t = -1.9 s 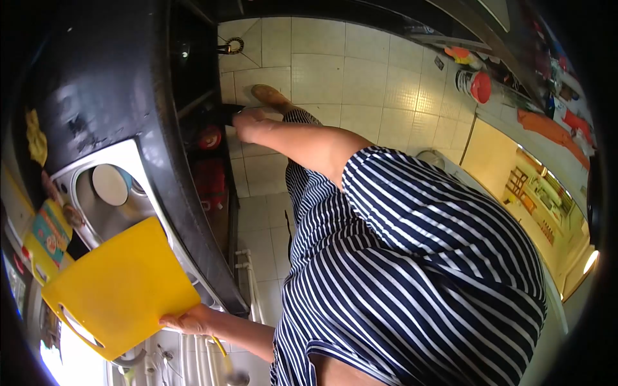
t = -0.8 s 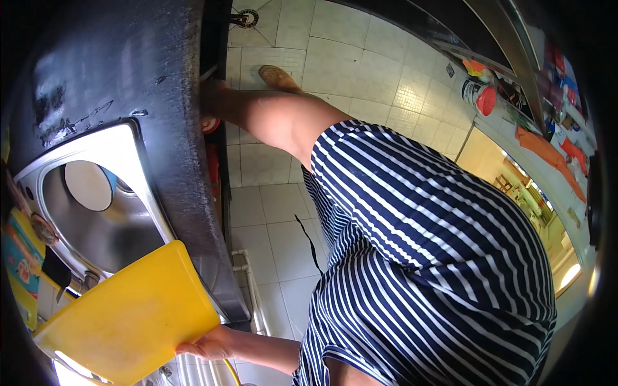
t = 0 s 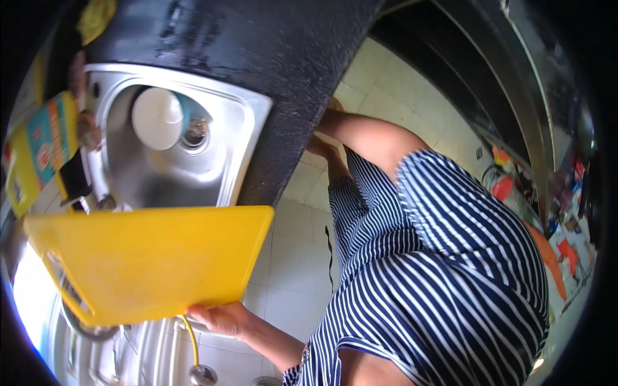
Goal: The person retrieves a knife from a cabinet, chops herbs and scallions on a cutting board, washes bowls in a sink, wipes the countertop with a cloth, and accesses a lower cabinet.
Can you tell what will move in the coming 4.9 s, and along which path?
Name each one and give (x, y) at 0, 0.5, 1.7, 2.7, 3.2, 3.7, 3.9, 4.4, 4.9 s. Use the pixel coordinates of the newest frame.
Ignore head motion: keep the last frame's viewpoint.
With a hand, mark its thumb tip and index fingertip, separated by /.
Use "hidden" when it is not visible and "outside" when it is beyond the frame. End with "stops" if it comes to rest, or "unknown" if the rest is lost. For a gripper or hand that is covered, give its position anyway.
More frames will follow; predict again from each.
yellow cutting board: (154, 262) (220, 353) (61, 281) (55, 258) stops
blue bowl with white interior: (159, 119) (159, 119) (159, 119) (159, 119) (159, 119) (159, 119) (159, 119) (163, 115) (171, 129)
gray-brown dish scrubber: (89, 130) (89, 130) (89, 130) (91, 131) hidden hidden hidden (125, 133) (105, 158)
left hand: (189, 314)/(184, 297) (241, 357)/(229, 347) (91, 292)/(85, 285) (183, 272)/(176, 262) unknown
right hand: (289, 160)/(293, 152) (345, 290)/(332, 279) (286, 255)/(277, 237) (86, 149)/(87, 120) unknown

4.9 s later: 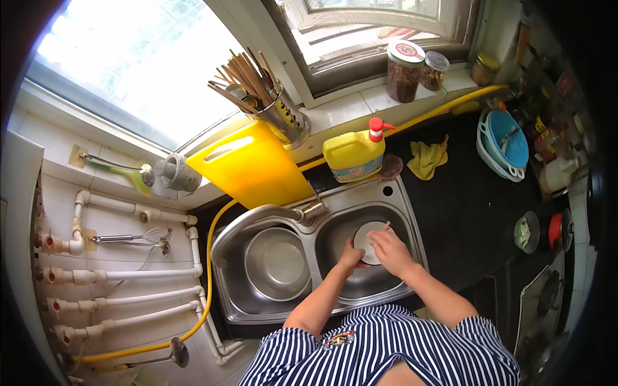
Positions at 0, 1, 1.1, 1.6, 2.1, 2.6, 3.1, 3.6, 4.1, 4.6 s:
blue bowl with white interior: (373, 242) (382, 257) (380, 252) (368, 245) (371, 253) (368, 254) (373, 248) (378, 266) (376, 260) (375, 251)
gray-brown dish scrubber: (383, 231) (365, 254) (370, 250) (378, 244) (385, 239) (385, 239) (384, 254) (390, 246) (394, 247) (370, 267)
left hand: (365, 251)/(357, 238) (367, 271)/(366, 241) (369, 271)/(366, 242) (363, 264)/(342, 238) (361, 270)/(350, 235) (358, 270)/(344, 235) (366, 268)/(346, 237) (366, 282)/(352, 245) (370, 276)/(346, 246) (362, 250)/(352, 231)
right hand: (377, 244)/(372, 236) (363, 261)/(358, 257) (369, 248)/(365, 243) (365, 262)/(368, 256) (376, 239)/(382, 232) (374, 240)/(382, 236) (372, 251)/(367, 253) (384, 242)/(387, 233) (381, 245)/(391, 242) (370, 265)/(371, 261)

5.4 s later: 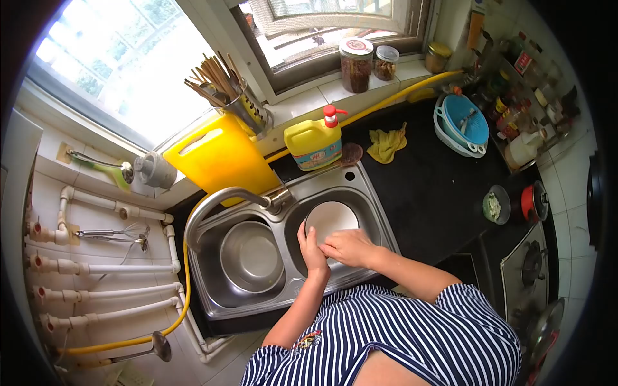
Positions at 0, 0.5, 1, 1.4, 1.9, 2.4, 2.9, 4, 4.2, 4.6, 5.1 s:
blue bowl with white interior: (331, 227) (336, 231) (346, 251) (331, 227) (337, 237) (339, 256) (325, 252) (322, 246) (324, 246) (326, 238) (341, 241)
gray-brown dish scrubber: hidden hidden hidden hidden hidden (357, 229) hidden hidden hidden (325, 247) (334, 243)
left hand: (311, 227)/(305, 217) (339, 248)/(348, 242) (339, 251)/(356, 252) (341, 235)/(344, 234) (326, 235)/(323, 225) (330, 252)/(327, 243) (296, 256)/(301, 251) (302, 244)/(296, 231) (313, 249)/(319, 242) (308, 232)/(314, 224) (323, 237)/(320, 226)
right hand: (322, 250)/(331, 246) (352, 214)/(348, 203) (344, 218)/(328, 219) (361, 215)/(346, 215) (370, 225)/(355, 222) (364, 216)/(346, 221) (342, 252)/(335, 235) (340, 249)/(337, 237) (342, 243)/(345, 237) (320, 263)/(319, 257) (323, 238)/(325, 233)

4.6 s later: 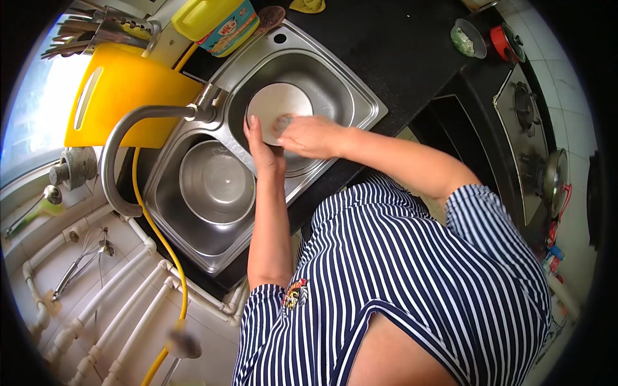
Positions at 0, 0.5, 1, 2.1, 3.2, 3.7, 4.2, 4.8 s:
blue bowl with white interior: (279, 114) (299, 109) (282, 104) (286, 97) (298, 100) (293, 113) (293, 121) (288, 119)
gray-brown dish scrubber: (283, 125) (292, 116) (301, 108) (294, 120) (298, 96) hidden hidden hidden
left hand: (253, 117)/(258, 106) (273, 111)/(266, 104) (258, 109)/(245, 102) (288, 124)/(255, 98) (292, 123)/(265, 88) (293, 130)/(279, 111) (285, 117)/(287, 108) (300, 133)/(301, 123)
right hand: (287, 148)/(283, 141) (275, 116)/(276, 109) (292, 108)/(292, 109) (288, 109)/(299, 113) (298, 94)/(308, 92) (301, 111)/(293, 102) (279, 144)/(270, 137) (288, 92)/(275, 76)

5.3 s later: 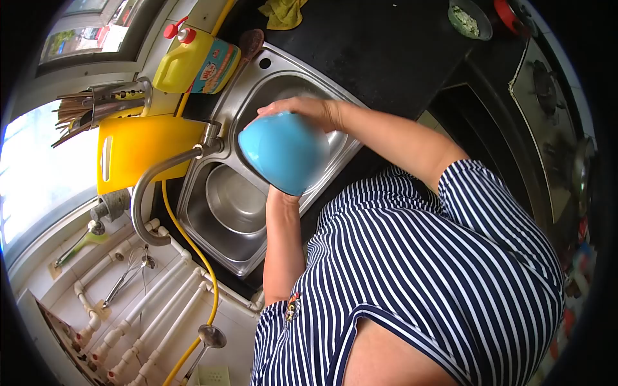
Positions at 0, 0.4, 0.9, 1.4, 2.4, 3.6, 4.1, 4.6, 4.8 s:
blue bowl with white interior: (283, 152) (275, 133) (287, 147) (294, 148) (246, 155) (220, 212) (236, 205) stops
gray-brown dish scrubber: hidden hidden hidden hidden (287, 131) (321, 131) stops
left hand: (285, 141)/(302, 130) (259, 135)/(258, 136) (269, 151)/(264, 146) (287, 167)/(280, 149) (253, 169)/(225, 160) (230, 222)/(212, 217) (238, 212)/(242, 206) (231, 207)/(238, 200) (228, 208)/(238, 201)
right hand: (271, 124)/(251, 117) (291, 120)/(270, 125) (283, 109)/(283, 120) (287, 110)/(280, 128) (289, 128)/(294, 124) (242, 176)/(244, 175) (245, 215)/(242, 211) (246, 214)/(243, 212) (249, 212)/(247, 210)

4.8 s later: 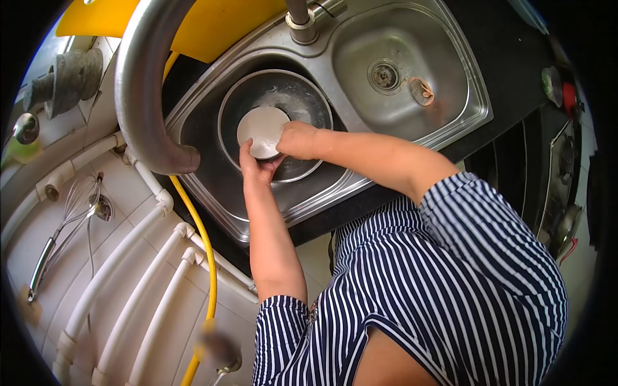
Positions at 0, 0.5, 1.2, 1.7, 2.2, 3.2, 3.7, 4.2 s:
blue bowl with white interior: (264, 132) (281, 141) (262, 131) (283, 149) (283, 149) (283, 149) (273, 140) (268, 124)
left hand: (249, 138)/(261, 134) (280, 154)/(275, 148) (262, 143)/(263, 136) (261, 141)/(263, 136) (233, 123)/(252, 101) (244, 123)/(257, 107) (299, 154)/(292, 137) (271, 142)/(268, 134)
right hand: (284, 151)/(278, 148) (275, 151)/(270, 142) (246, 156)/(243, 152) (272, 81)/(273, 90) (235, 152)/(240, 149) (234, 130)/(246, 132) (279, 80)/(278, 89) (246, 161)/(241, 155)

